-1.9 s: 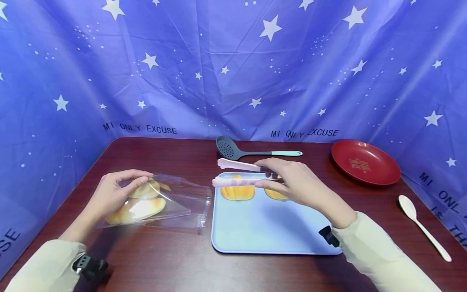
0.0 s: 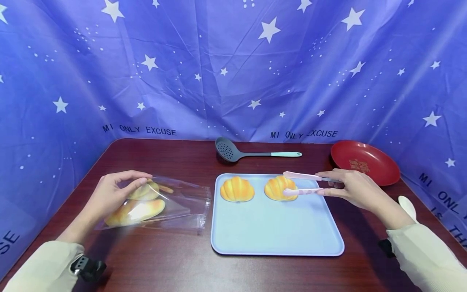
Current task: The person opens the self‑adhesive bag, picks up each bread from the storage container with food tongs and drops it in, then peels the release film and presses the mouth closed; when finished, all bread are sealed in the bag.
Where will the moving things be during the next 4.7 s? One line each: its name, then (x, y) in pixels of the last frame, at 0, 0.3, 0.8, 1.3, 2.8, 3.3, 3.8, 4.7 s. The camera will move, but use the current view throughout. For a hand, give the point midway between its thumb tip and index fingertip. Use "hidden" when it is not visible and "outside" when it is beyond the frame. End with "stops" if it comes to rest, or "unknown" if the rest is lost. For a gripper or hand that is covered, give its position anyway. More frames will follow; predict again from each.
pink food tongs: (315, 185) (315, 185) (311, 185) (307, 185) (235, 194) (239, 195) (229, 198) (225, 197)
golden croissant: (281, 189) (281, 189) (281, 188) (278, 187) (203, 201) (210, 199) (201, 202) (194, 205)
right hand: (322, 185) (321, 185) (319, 186) (317, 187) (243, 196) (247, 196) (236, 199) (232, 198)

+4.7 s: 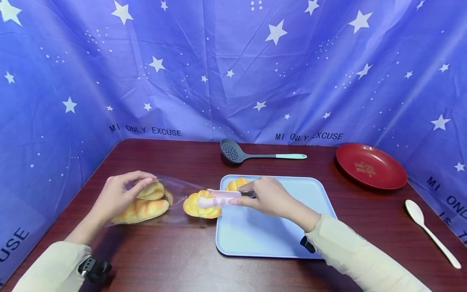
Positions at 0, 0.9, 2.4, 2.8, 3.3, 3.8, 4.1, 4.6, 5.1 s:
pink food tongs: (230, 198) (230, 197) (212, 197) (202, 196) (204, 196) (194, 202) (196, 206) (205, 199) (248, 178)
golden croissant: (202, 205) (204, 206) (183, 205) (174, 204) (175, 203) (166, 207) (164, 210) (165, 211) (165, 214)
left hand: (154, 181) (151, 176) (168, 184) (166, 185) (167, 184) (172, 189) (170, 187) (167, 188) (171, 188)
right hand: (237, 199) (238, 199) (219, 198) (211, 198) (211, 197) (201, 205) (202, 207) (217, 204) (259, 178)

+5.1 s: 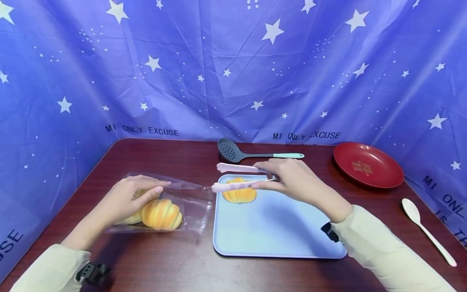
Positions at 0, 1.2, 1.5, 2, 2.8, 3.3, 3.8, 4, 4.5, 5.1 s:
pink food tongs: (245, 178) (270, 185) (268, 186) (261, 192) (227, 198) (222, 193) (216, 194) (211, 191) (200, 190) (197, 187)
golden croissant: (239, 191) (239, 191) (239, 191) (229, 196) (193, 201) (188, 196) (185, 196) (179, 192) (169, 192) (167, 190)
left hand: (168, 188) (168, 186) (166, 184) (165, 184) (166, 182) (164, 182) (167, 181) (169, 180) stops
right hand: (256, 178) (276, 187) (275, 187) (270, 193) (236, 200) (229, 196) (224, 197) (218, 195) (207, 192) (202, 188)

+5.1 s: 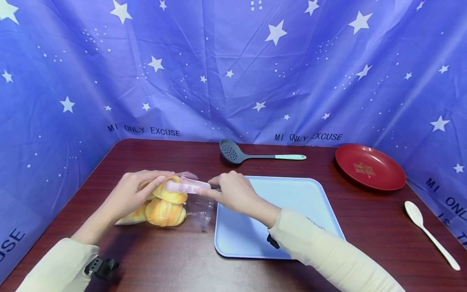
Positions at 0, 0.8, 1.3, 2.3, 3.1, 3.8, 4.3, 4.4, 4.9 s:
pink food tongs: (199, 187) (200, 183) (202, 183) (227, 179) (296, 165) (336, 179) (354, 192) (356, 196) (361, 216)
right hand: (204, 189) (209, 185) (210, 185) (240, 181) (308, 171) (346, 188) (365, 198) (368, 202) (370, 225)

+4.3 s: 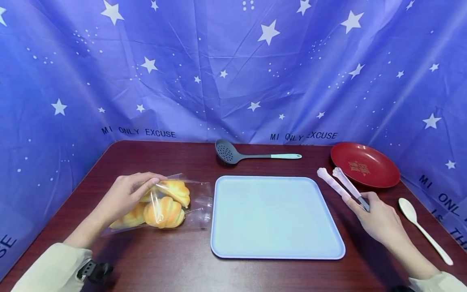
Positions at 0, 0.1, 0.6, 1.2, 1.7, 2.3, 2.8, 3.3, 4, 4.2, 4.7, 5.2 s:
pink food tongs: (347, 191) (350, 194) (355, 214) (352, 215) stops
left hand: (163, 182) (163, 182) (163, 182) (164, 182) (166, 182) (165, 180) (165, 179) (165, 179) (165, 180) (166, 180) (172, 185) (185, 171)
right hand: (359, 196) (363, 200) (365, 223) (359, 219) (306, 201) (249, 211) (231, 220) (204, 223) (193, 213) (190, 217) (188, 228) (186, 234)

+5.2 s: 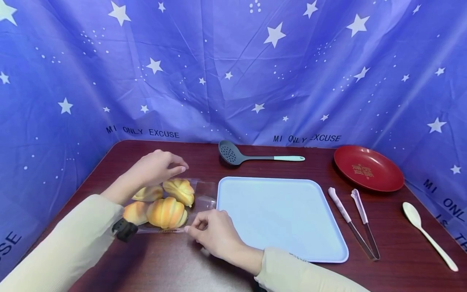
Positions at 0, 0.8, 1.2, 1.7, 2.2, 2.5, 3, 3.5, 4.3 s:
clear self-adhesive bag: (162, 207) (164, 208) (166, 205) (167, 197) (178, 180) (181, 176) (182, 178) (181, 179) (181, 164)
golden croissant: (166, 213) (168, 215) (170, 210) (180, 198) (191, 178) (192, 173) (192, 178) (192, 179) (199, 167)
golden croissant: (179, 191) (182, 196) (179, 190) (173, 175) (168, 164) (167, 169) (167, 175) (166, 176) (171, 169)
long bread roll: (136, 213) (143, 213) (146, 213) (153, 217) (181, 207) (186, 201) (186, 204) (185, 205) (201, 190)
round swirl bun: (148, 193) (150, 195) (151, 196) (147, 193) (159, 197) (162, 197) (161, 200) (161, 200) (176, 195)
left hand: (189, 171) (200, 186) (194, 178) (182, 158) (165, 140) (157, 137) (154, 140) (152, 141) (136, 144)
right hand: (190, 234) (193, 238) (196, 228) (206, 198) (216, 166) (219, 157) (218, 155) (211, 167) (223, 149)

